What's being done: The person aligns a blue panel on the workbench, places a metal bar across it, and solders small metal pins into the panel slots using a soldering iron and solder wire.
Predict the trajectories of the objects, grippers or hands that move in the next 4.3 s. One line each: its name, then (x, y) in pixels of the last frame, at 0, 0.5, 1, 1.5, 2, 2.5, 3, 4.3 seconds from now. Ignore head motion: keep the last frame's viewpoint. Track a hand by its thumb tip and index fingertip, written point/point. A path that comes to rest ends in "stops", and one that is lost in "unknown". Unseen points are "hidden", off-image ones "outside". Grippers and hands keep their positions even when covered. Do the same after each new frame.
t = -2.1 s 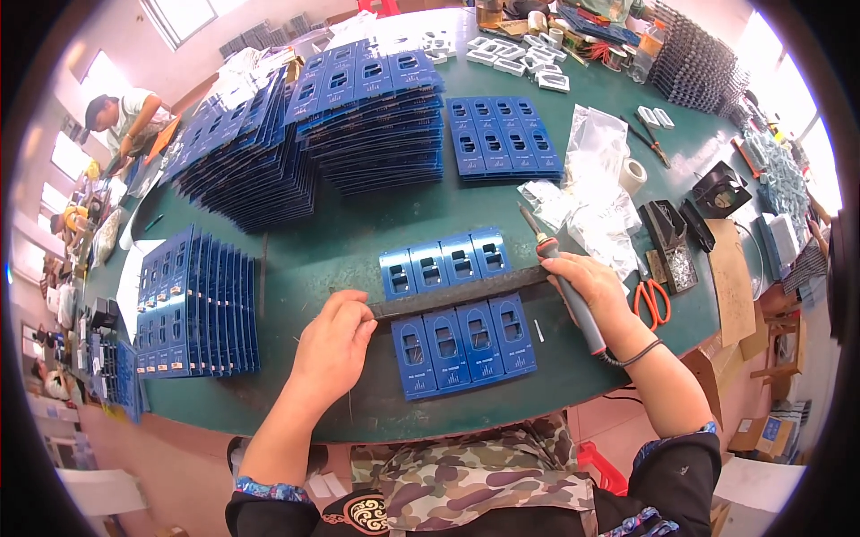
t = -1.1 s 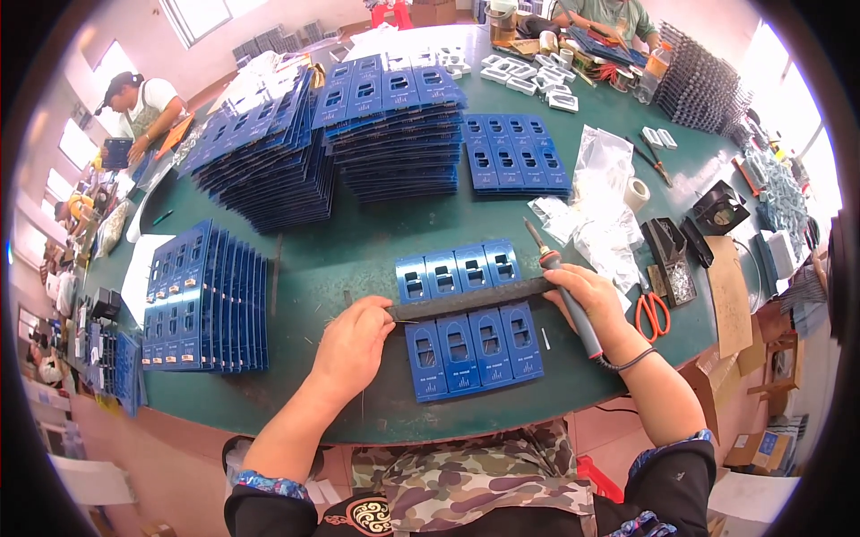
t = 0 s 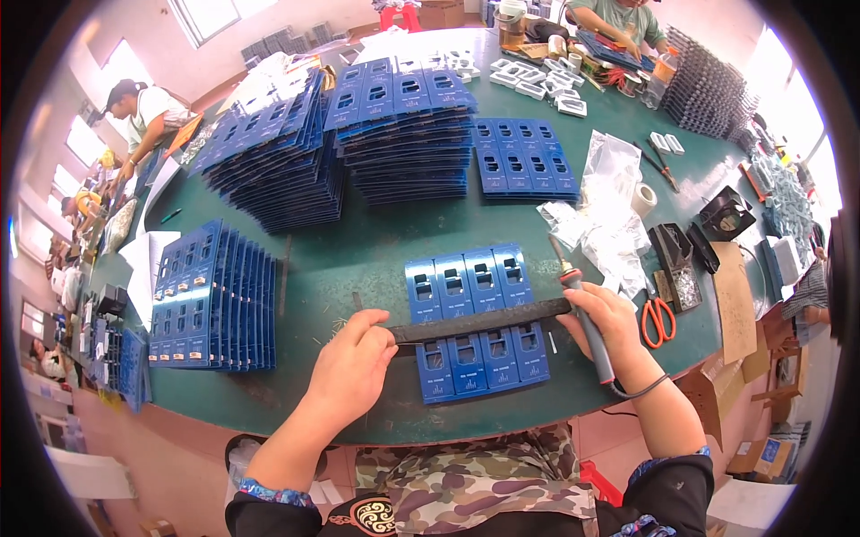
gray and red soldering iron: (583, 314) (554, 369) (625, 297) (608, 303) (602, 305) (608, 303) (601, 307) (598, 288)
left hand: (394, 350)/(388, 343) (502, 386)/(495, 378) (480, 310)/(478, 306) (486, 292)/(493, 285) (487, 294)/(495, 286) (487, 295)/(495, 286) (489, 297)/(496, 288) (490, 280)/(495, 273)
right hand: (564, 321)/(568, 297) (515, 378)/(529, 351) (604, 304)/(607, 277) (592, 301)/(593, 291) (584, 304)/(586, 296) (588, 303)/(589, 296) (583, 307)/(585, 300) (580, 291)/(580, 281)

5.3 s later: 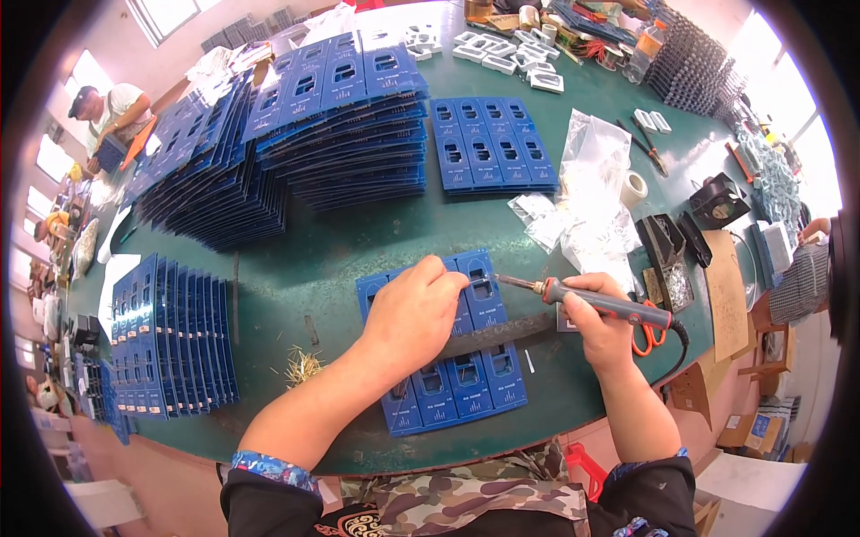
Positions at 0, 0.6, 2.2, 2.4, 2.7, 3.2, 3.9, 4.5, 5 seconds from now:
gray and red soldering iron: (586, 298) hidden (560, 318) (564, 311) (564, 311) (558, 314) (557, 316) (565, 310) (554, 298)
thin solder wire: (474, 281) (476, 281) (448, 313) (443, 301) (447, 304) (448, 303) (448, 304) (448, 302) (445, 284)
left hand: (456, 295)/(463, 285) (455, 294)/(463, 284) (433, 332)/(437, 320) (423, 315)/(427, 305) (428, 317)/(432, 307) (429, 316)/(433, 306) (430, 317)/(433, 308) (429, 315)/(432, 305) (428, 296)/(432, 288)

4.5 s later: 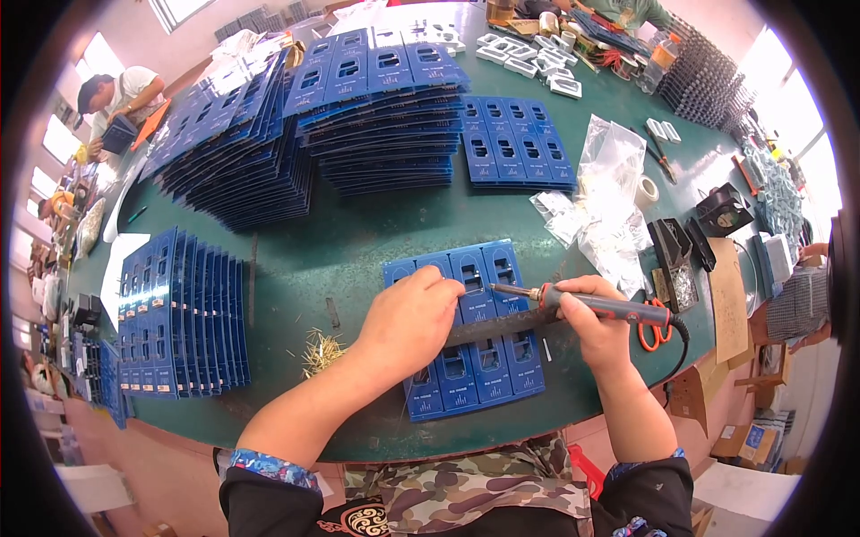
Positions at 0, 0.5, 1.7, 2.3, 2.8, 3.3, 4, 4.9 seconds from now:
thin solder wire: (470, 290) (468, 273) stops
left hand: (452, 302)/(455, 293) (452, 284)/(455, 276) stops

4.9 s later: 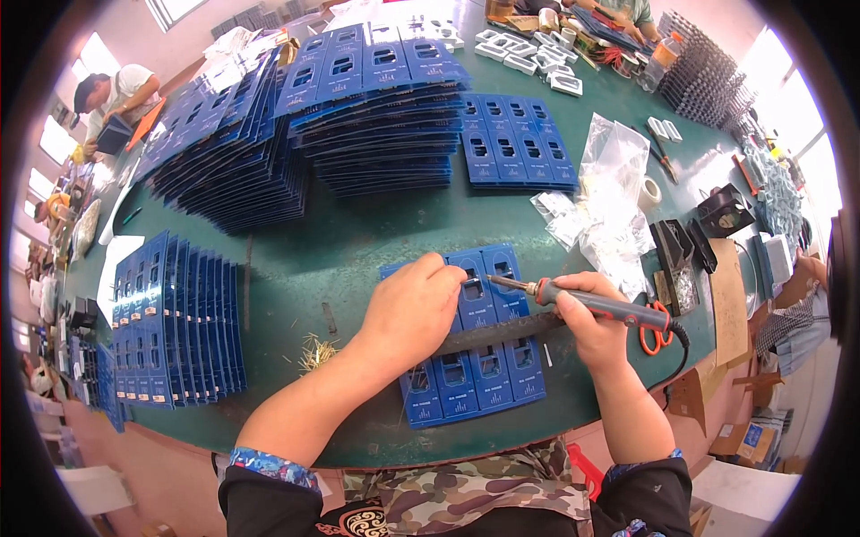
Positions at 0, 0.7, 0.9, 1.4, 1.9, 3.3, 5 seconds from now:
dark flat metal bar: (474, 337) (474, 337) (474, 337) (474, 337) (474, 337) (460, 315) (460, 319)
gray and red soldering iron: (580, 298) (568, 301) (568, 302) (592, 302) (569, 347) (567, 301) (567, 282)
thin solder wire: (470, 279) (472, 281) (472, 281) (475, 312) (471, 360) (371, 342) (419, 301)
left hand: (456, 289)/(458, 280) (457, 291)/(458, 284) (457, 291)/(458, 285) (466, 325)/(465, 317) (452, 373)/(453, 361) (374, 329)/(368, 326) (402, 315)/(407, 303)
right hand: (560, 296)/(559, 286) (545, 303)/(547, 288) (545, 301)/(546, 289) (565, 308)/(566, 279) (532, 337)/(541, 306) (549, 307)/(550, 276) (556, 287)/(553, 271)

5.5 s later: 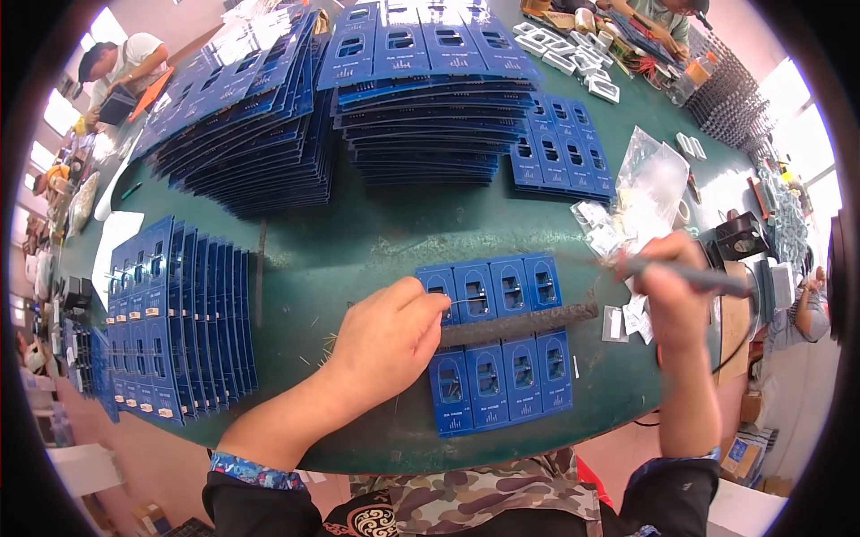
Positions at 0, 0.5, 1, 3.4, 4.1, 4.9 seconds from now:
gray and red soldering iron: (658, 270) (591, 313) hidden (588, 312) (591, 299) (582, 304)
right hand: (653, 271)/(649, 255) (572, 317)/(576, 306) unknown

